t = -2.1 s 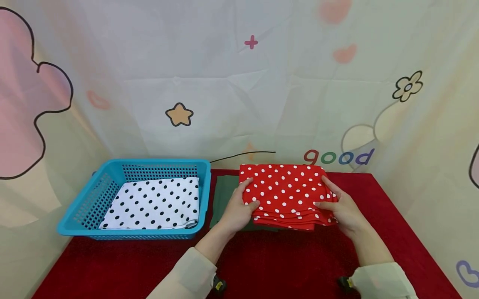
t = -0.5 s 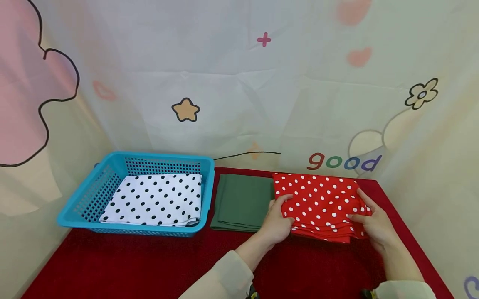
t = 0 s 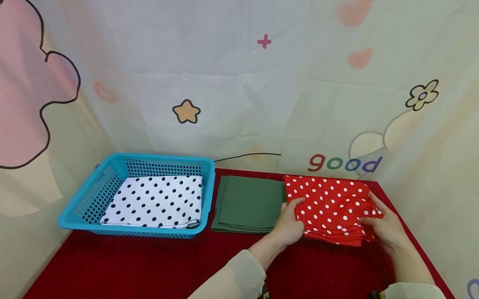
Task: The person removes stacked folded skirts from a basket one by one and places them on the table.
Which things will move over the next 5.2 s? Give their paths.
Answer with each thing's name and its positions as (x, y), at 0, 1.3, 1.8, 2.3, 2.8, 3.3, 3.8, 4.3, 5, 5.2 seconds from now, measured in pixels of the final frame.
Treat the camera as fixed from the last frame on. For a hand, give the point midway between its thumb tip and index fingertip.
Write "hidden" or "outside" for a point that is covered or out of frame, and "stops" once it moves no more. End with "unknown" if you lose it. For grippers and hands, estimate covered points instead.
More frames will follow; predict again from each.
left hand: (302, 208) (305, 209) (305, 209) (309, 207) (305, 213) (296, 203) (277, 181) (254, 170) (216, 163) (205, 164)
right hand: (358, 199) (358, 205) (357, 211) (359, 213) (362, 209) (356, 194) (333, 183) (306, 176) (275, 173) (267, 172)

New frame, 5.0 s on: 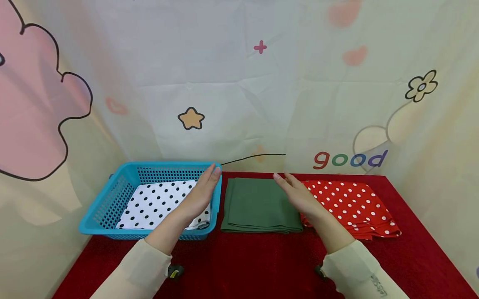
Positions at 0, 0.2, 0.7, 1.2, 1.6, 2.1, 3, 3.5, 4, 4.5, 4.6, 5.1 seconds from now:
left hand: (222, 165) (211, 166) (186, 169) (163, 170) (153, 172) (149, 180) (150, 185) (152, 186) (147, 188) (149, 192) (149, 193) (153, 194)
right hand: (279, 172) (271, 171) (255, 172) (237, 171) (227, 172) (211, 173) (196, 185) (194, 190) (196, 189) (195, 189) (194, 190) (191, 195)

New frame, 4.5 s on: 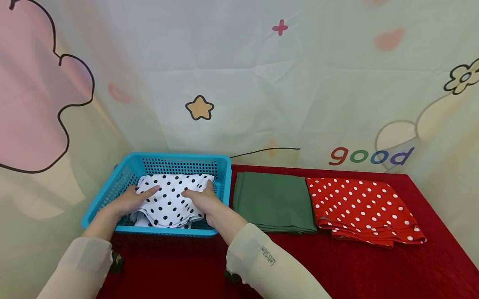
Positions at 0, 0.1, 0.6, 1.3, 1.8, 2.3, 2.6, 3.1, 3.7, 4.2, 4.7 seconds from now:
white skirt with black polka dots: (171, 200) (171, 200) (171, 201) (171, 201) (169, 201) (168, 194) (166, 190) (170, 189) (182, 187) (198, 190) (220, 196)
left hand: (156, 185) (155, 186) (159, 187) (160, 191) (155, 185) (150, 179) (148, 176) (148, 174) (160, 172) unknown
right hand: (203, 184) (202, 185) (199, 191) (200, 193) (200, 192) (200, 186) (202, 183) (207, 181) (221, 180) (237, 183) (260, 189)

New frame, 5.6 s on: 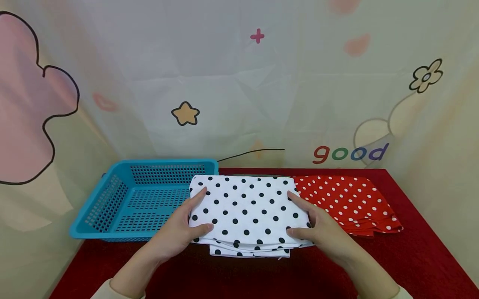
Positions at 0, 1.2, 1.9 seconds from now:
white skirt with black polka dots: (248, 213) (276, 263) (274, 268)
left hand: (216, 202) (244, 250) (240, 256)
right hand: (284, 206) (312, 251) (309, 256)

